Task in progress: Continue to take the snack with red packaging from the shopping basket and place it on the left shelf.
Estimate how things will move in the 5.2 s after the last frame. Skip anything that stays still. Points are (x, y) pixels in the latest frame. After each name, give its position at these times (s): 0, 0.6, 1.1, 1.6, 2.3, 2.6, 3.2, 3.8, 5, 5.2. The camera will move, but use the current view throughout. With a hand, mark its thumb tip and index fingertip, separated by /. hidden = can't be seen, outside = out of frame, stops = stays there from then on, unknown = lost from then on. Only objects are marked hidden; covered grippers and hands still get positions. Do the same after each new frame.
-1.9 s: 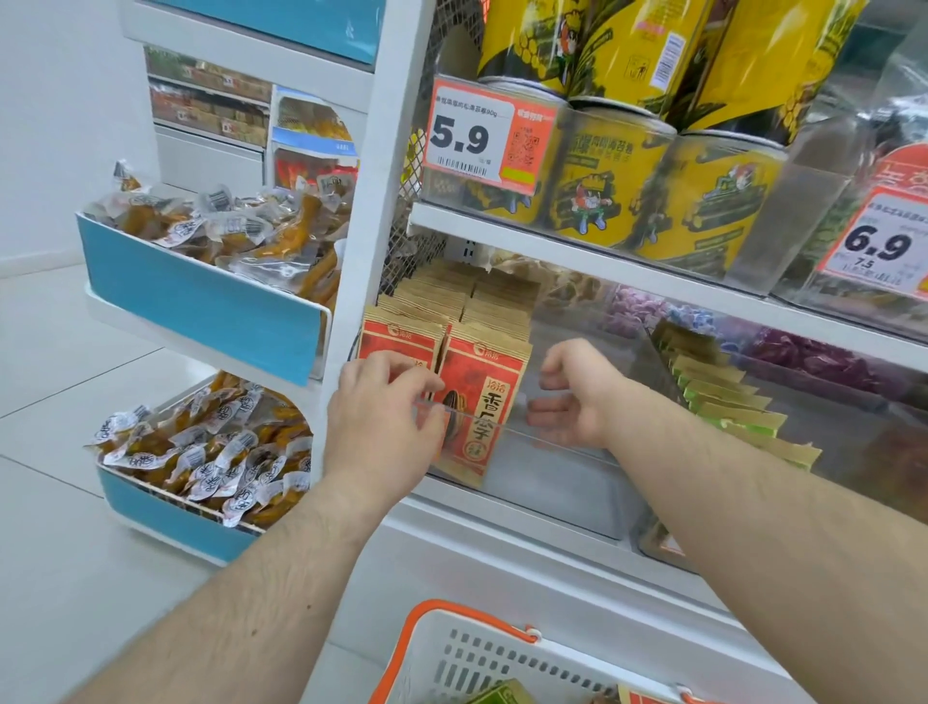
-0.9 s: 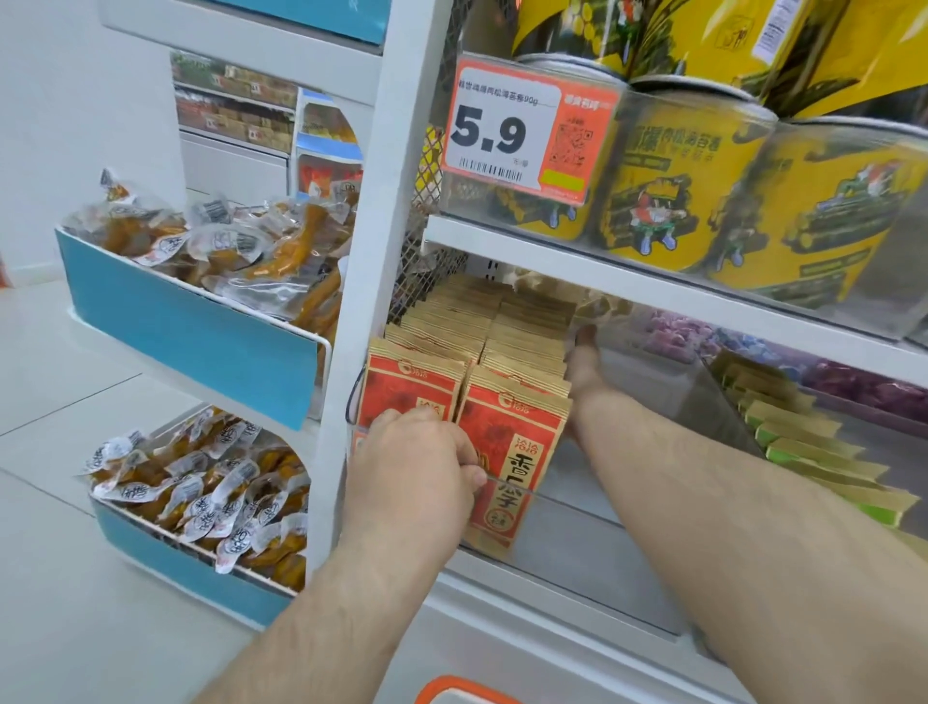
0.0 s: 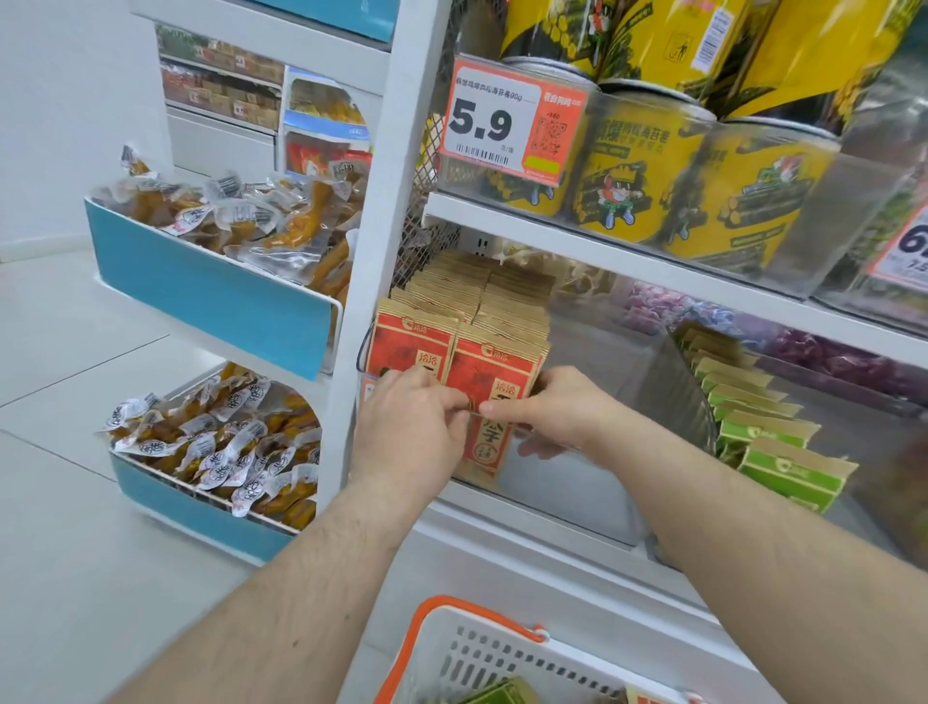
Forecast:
red sunflower seed packet: hidden hidden hidden outside outside outside (602, 532) (581, 443) (567, 333) (565, 331)
left hand: (467, 399)/(468, 389) (455, 408)/(463, 389) (495, 452)/(509, 436) outside outside outside (588, 551)/(592, 537) (551, 460)/(567, 424) (512, 426)/(490, 423) (512, 427)/(489, 423)
right hand: (478, 411)/(496, 402) (472, 413)/(499, 372) (551, 402)/(576, 377) outside outside (670, 690)/outside (639, 620)/(669, 596) (598, 461)/(593, 441) (581, 347)/(585, 345) (582, 344)/(580, 348)

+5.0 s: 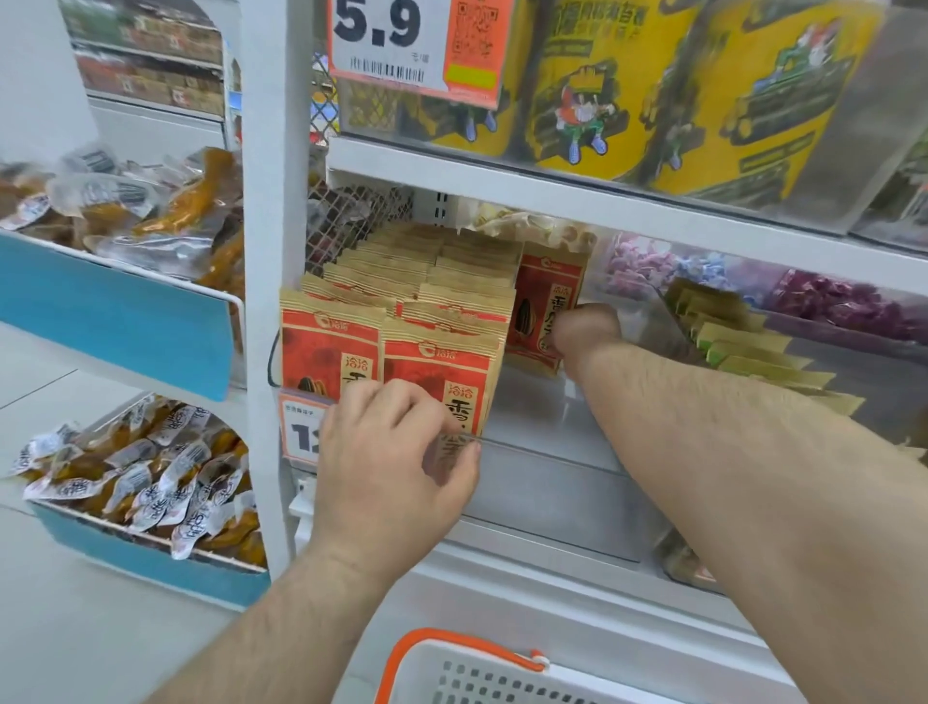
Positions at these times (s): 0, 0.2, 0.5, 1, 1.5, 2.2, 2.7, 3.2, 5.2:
red sunflower seed packet: outside outside outside outside outside outside outside outside (542, 309)
left hand: (472, 438)/(445, 434) (473, 438)/(444, 435) (474, 438)/(445, 436) (486, 449)/(472, 436) outside outside outside outside (481, 439)/(460, 435)

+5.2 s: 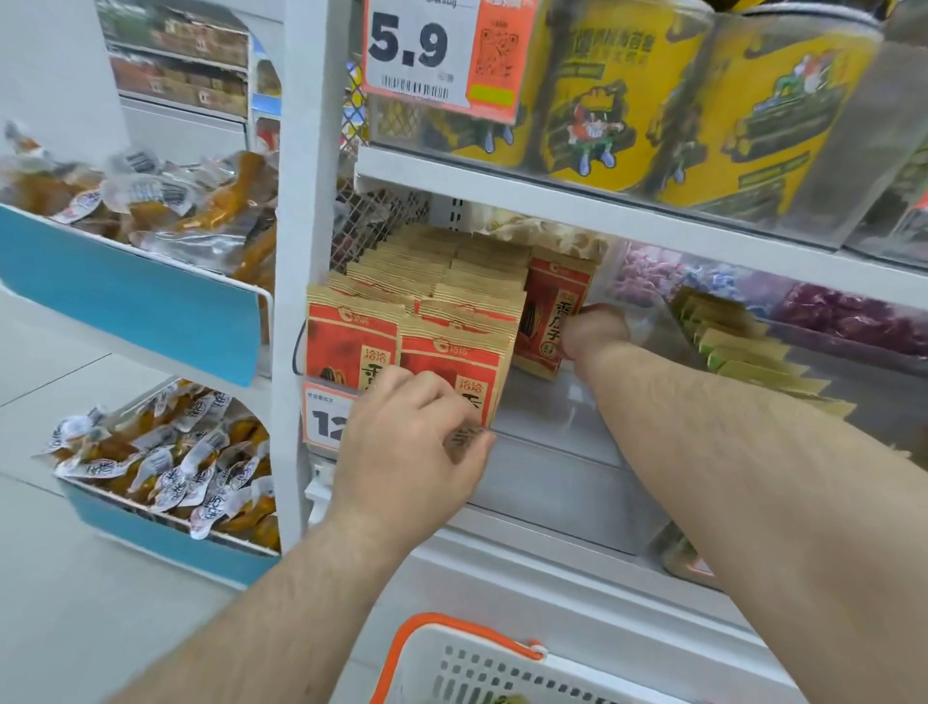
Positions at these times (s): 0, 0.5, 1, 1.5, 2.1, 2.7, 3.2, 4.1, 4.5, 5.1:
red sunflower seed packet: hidden hidden hidden hidden outside outside (723, 671) (560, 327) (554, 326) (548, 324)
left hand: (489, 430)/(470, 426) (493, 428)/(470, 427) (540, 470)/(533, 438) outside/(706, 702) outside/(646, 701) outside/(605, 690) (576, 540)/(574, 500) (504, 433)/(476, 423) (494, 423)/(471, 426) (491, 430)/(470, 427)
right hand: (563, 327)/(565, 324) (555, 331)/(566, 336) (597, 331)/(597, 314) (748, 683)/(742, 674) outside outside/(712, 602) (631, 529)/(642, 514) (566, 350)/(570, 341) unknown

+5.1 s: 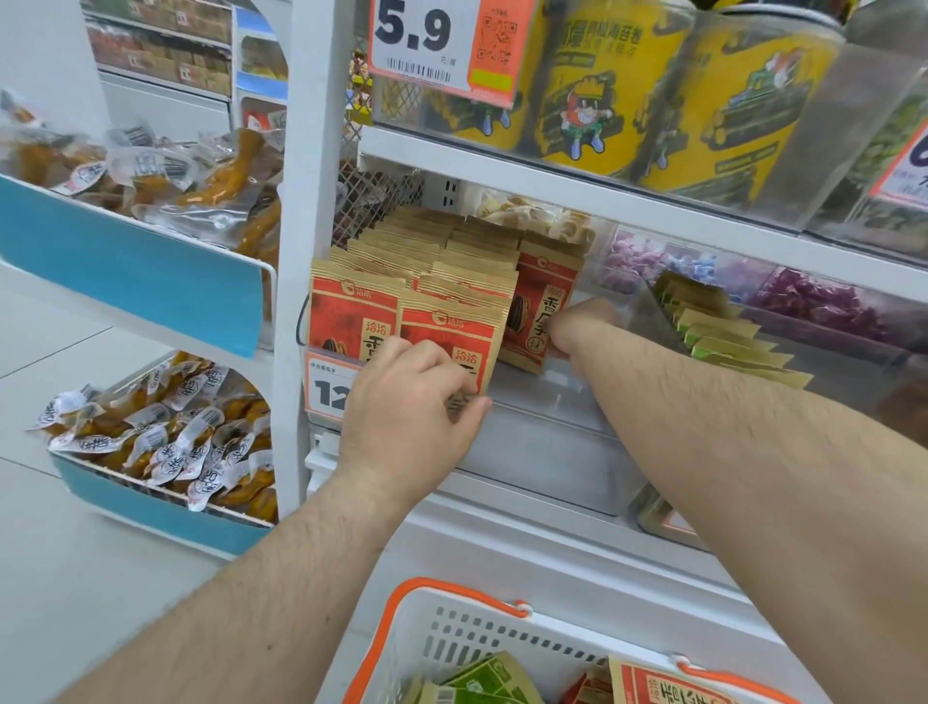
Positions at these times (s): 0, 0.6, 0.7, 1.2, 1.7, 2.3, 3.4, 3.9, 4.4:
red sunflower seed packet: (660, 688) (660, 688) (660, 688) outside outside (621, 655) (584, 415) (575, 317) (547, 311)
left hand: (485, 398)/(465, 396) (611, 595)/(618, 566) (617, 627)/(629, 600) outside/(636, 685) outside/(617, 698) (686, 688)/(609, 632) (510, 425)/(499, 385) (456, 398)/(456, 379) (464, 406)/(463, 391)
right hand: (552, 332)/(554, 323) (690, 439)/(671, 406) (714, 527)/(694, 507) outside/(696, 679) outside/(690, 699) outside/(636, 702) (616, 451)/(627, 432) (597, 335)/(605, 324) (555, 332)/(570, 320)

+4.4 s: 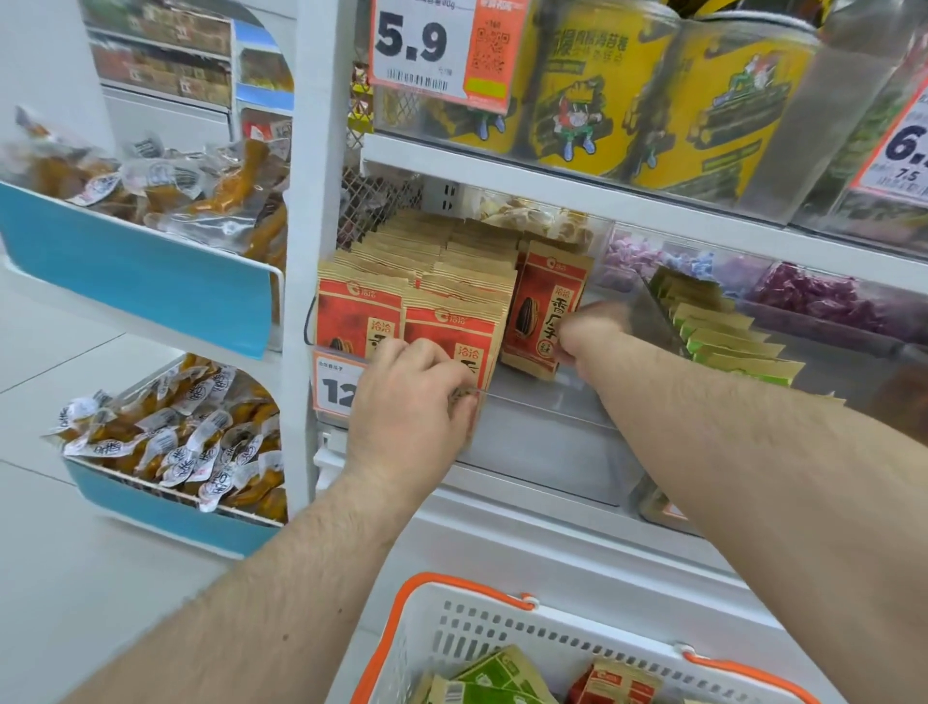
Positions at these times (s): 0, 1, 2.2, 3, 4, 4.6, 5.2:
red sunflower seed packet: (545, 309) (539, 313) (525, 307) (525, 307) (525, 307) (525, 307) hidden
red sunflower seed packet: hidden hidden outside outside (651, 338) (553, 321) (535, 322)
left hand: (466, 401)/(465, 386) (467, 402)/(466, 386) outside/(642, 690) outside (498, 416)/(494, 386) (463, 407)/(468, 385) (466, 401)/(471, 388)
right hand: (554, 330)/(568, 317) (549, 339)/(559, 328) outside outside/(560, 646) (642, 386)/(652, 367) (561, 332)/(563, 337) (524, 358)/(527, 347)

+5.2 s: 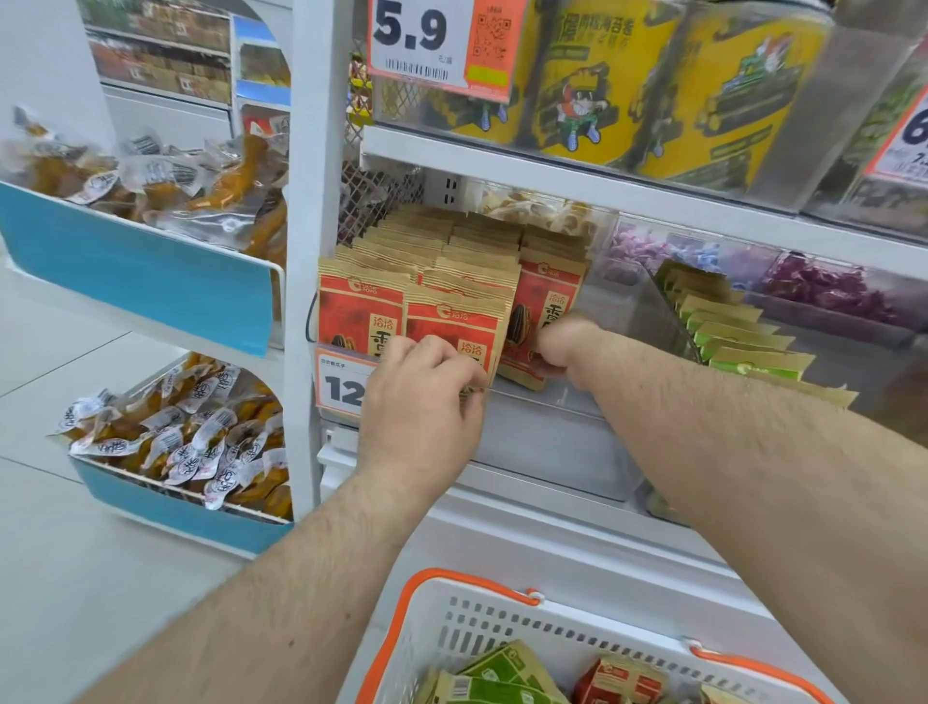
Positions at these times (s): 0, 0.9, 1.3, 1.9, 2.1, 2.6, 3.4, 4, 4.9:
red sunflower seed packet: outside outside outside outside outside (641, 660) (620, 319) (540, 323) (540, 323)
left hand: (470, 397)/(475, 384) (617, 633)/(642, 606) outside/(671, 694) (618, 678)/(613, 654) (611, 655)/(587, 642) (575, 582)/(579, 552) (467, 386)/(466, 371) (466, 401)/(481, 394) (533, 463)/(552, 445)
right hand: (529, 353)/(531, 342) (677, 559)/(669, 553) outside outside (706, 697)/(659, 693) (706, 576)/(700, 503) (632, 336)/(635, 323) (558, 341)/(561, 329) (594, 327)/(591, 300)

